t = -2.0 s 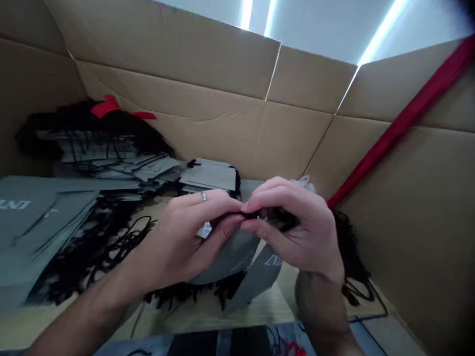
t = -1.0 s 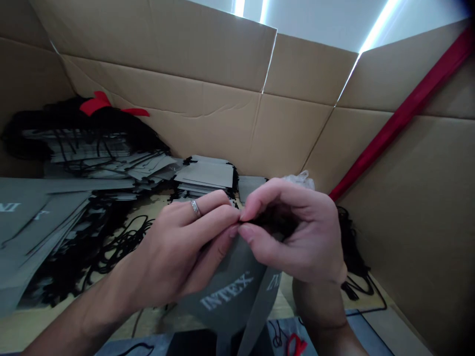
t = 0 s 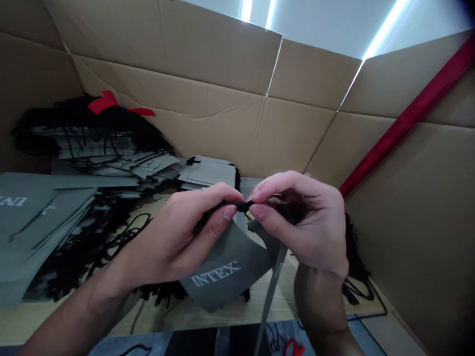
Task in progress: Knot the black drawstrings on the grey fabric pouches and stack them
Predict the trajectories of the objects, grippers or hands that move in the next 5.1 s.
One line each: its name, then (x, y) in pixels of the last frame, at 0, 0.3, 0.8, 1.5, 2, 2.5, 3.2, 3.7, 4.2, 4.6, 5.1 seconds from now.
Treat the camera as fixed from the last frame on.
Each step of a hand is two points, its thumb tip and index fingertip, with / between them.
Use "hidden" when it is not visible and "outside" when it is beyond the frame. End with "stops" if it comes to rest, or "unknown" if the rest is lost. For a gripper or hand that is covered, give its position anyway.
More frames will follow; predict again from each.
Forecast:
grey INTEX drawstring pouch: (221, 261) (215, 259) (220, 259) (219, 253) (215, 291) (206, 291) (214, 258) (194, 313) (201, 280) (199, 276) (196, 252)
grey INTEX drawstring pouch: (273, 287) (264, 283) (273, 281) (278, 272) (269, 287) (256, 281) (249, 255) (260, 301) (277, 285) (313, 276) (263, 256)
left hand: (232, 211)/(246, 211) (242, 216)/(246, 210) (236, 213)/(244, 217) (237, 210)/(237, 223) (241, 230)/(225, 255) (237, 221)/(227, 241) (237, 218)/(237, 223) (240, 240)/(220, 270) (225, 200)/(233, 217) (226, 193)/(231, 196) (227, 193)/(231, 188)
right hand: (246, 212)/(254, 205) (245, 209)/(250, 202) (240, 216)/(248, 212) (246, 210)/(251, 200) (228, 251)/(244, 227) (224, 244)/(237, 217) (224, 222)/(238, 213) (234, 264)/(257, 234) (267, 201)/(251, 214) (304, 184)/(301, 213) (265, 202)/(275, 196)

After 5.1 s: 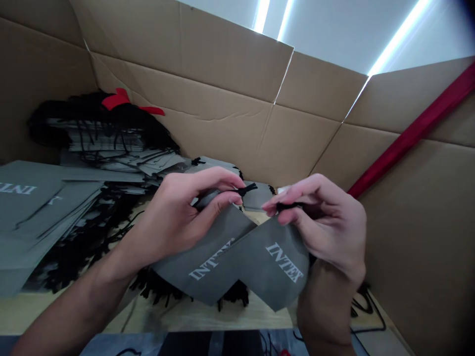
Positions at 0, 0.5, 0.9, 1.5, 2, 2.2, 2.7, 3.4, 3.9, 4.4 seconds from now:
grey INTEX drawstring pouch: (206, 250) (207, 246) (201, 247) (204, 240) (204, 246) (208, 246) (222, 257) (213, 259) (212, 260) (216, 263)
grey INTEX drawstring pouch: (271, 259) (261, 250) (241, 247) (249, 250) (251, 253) (256, 266) (262, 270) (252, 268) stops
left hand: (238, 195)/(242, 190) (240, 200)/(249, 201) (239, 198)/(251, 197) (226, 196)/(246, 198) (234, 202)/(249, 203) (239, 199)/(243, 194) (243, 206)/(252, 204) (237, 220)/(245, 221) (237, 219)/(243, 224) (236, 215)/(242, 224)
right hand: (274, 206)/(285, 201) (249, 215)/(282, 209) (247, 212)/(276, 210) (252, 214)/(236, 213) (248, 218)/(239, 215) (271, 203)/(284, 186) (255, 211)/(254, 206) (253, 219)/(249, 217) stops

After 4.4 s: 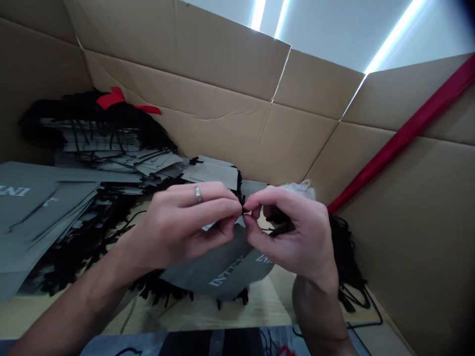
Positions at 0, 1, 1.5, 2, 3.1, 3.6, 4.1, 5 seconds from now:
grey INTEX drawstring pouch: (214, 262) (217, 281) (219, 284) (214, 312) (223, 258) (217, 300) (211, 264) (215, 255)
grey INTEX drawstring pouch: (251, 265) (287, 285) (288, 291) (287, 311) (265, 293) (279, 291) (326, 294) (262, 254)
left hand: (234, 214)/(240, 223) (246, 224)/(241, 237) (251, 245)/(243, 256) (246, 250)/(233, 274) (248, 222)/(247, 222) (244, 226)/(246, 238) (245, 202)/(243, 206) (248, 210)/(245, 220)
right hand: (250, 216)/(246, 212) (248, 236)/(248, 215) (243, 255)/(253, 235) (257, 268)/(260, 235) (246, 221)/(255, 213) (237, 234)/(253, 221) (310, 197)/(306, 221) (246, 222)/(274, 168)

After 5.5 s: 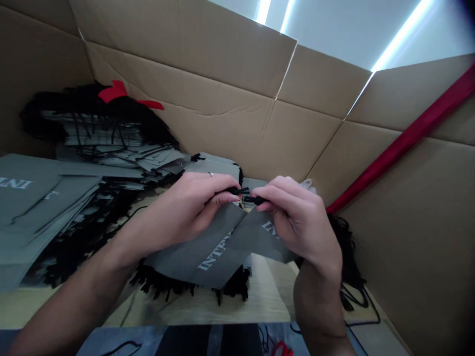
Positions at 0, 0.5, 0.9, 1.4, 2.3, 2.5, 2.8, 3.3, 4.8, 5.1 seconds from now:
grey INTEX drawstring pouch: (206, 245) (210, 237) (211, 238) (211, 235) (210, 246) (202, 253) (203, 253) (199, 285) (219, 242) (220, 241)
grey INTEX drawstring pouch: (263, 235) (257, 228) (258, 227) (261, 228) (263, 237) (254, 238) (251, 244) (247, 284) (257, 253) (252, 251)
left hand: (238, 197)/(239, 200) (233, 194)/(237, 197) (230, 193)/(241, 199) (230, 189)/(238, 194) (244, 200)/(242, 209) (250, 207)/(245, 222) (248, 208)/(244, 222) (251, 217)/(237, 240) (249, 196)/(254, 203) (253, 202)/(258, 209)
right hand: (259, 198)/(248, 202) (260, 200)/(249, 209) (261, 197)/(250, 209) (254, 196)/(250, 208) (247, 206)/(239, 187) (250, 207)/(241, 205) (249, 204)/(247, 203) (252, 220)/(253, 209) (257, 204)/(257, 203) (258, 205)/(254, 206)

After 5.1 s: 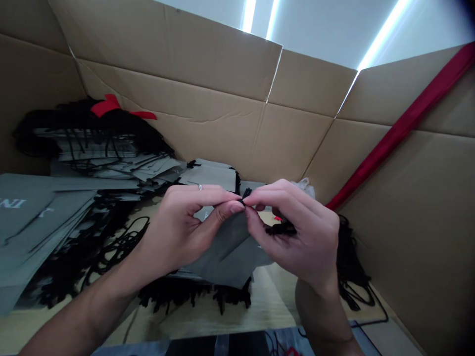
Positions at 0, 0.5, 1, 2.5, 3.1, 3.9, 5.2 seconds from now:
grey INTEX drawstring pouch: (214, 249) (208, 259) (208, 277) (203, 278) (206, 256) (200, 316) (203, 318)
grey INTEX drawstring pouch: (246, 257) (244, 263) (257, 280) (238, 275) (239, 259) (265, 293) (273, 295)
left hand: (246, 207)/(251, 214) (240, 217)/(248, 216) (232, 239)/(236, 242) (232, 235)/(231, 235) (246, 216)/(247, 223) (244, 248)/(230, 265) (236, 241)/(236, 265)
right hand: (251, 209)/(245, 211) (254, 215)/(250, 216) (250, 236)/(240, 238) (247, 234)/(243, 232) (256, 212)/(260, 211) (240, 270)/(250, 237) (245, 261)/(234, 221)

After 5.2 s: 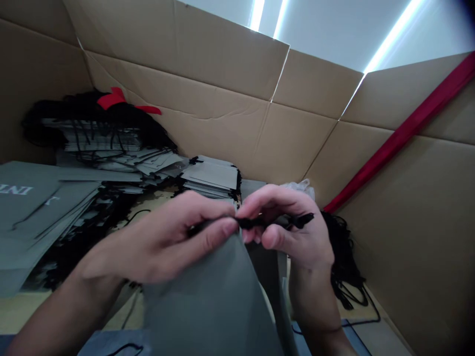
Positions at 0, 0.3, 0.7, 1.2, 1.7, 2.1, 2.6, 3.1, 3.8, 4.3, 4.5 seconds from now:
grey INTEX drawstring pouch: (204, 302) (194, 292) (203, 276) (193, 250) (194, 244) (193, 248) (200, 247) (202, 245) (221, 259) (212, 246) (210, 246)
grey INTEX drawstring pouch: (271, 282) (286, 280) (295, 261) (256, 240) (256, 237) (252, 240) (247, 255) (246, 247) (261, 281) (248, 248) (245, 249)
left hand: (237, 233)/(236, 255) (234, 201)/(237, 204) (237, 204)/(234, 204) (232, 191)/(234, 193) (231, 189)/(232, 191) (233, 193)/(236, 195) (240, 203)/(247, 201) (235, 200)/(243, 200) (235, 215)/(250, 208) (239, 201)/(242, 200) (238, 202)/(241, 199)
right hand: (245, 251)/(236, 214) (357, 189)/(311, 223) (292, 187)/(293, 200) (251, 202)/(249, 209) (245, 200)/(245, 208) (241, 201)/(244, 193) (238, 210)/(247, 206) (234, 211)/(246, 207) (246, 209)/(251, 226) (235, 218)/(248, 192) (237, 209)/(250, 200)

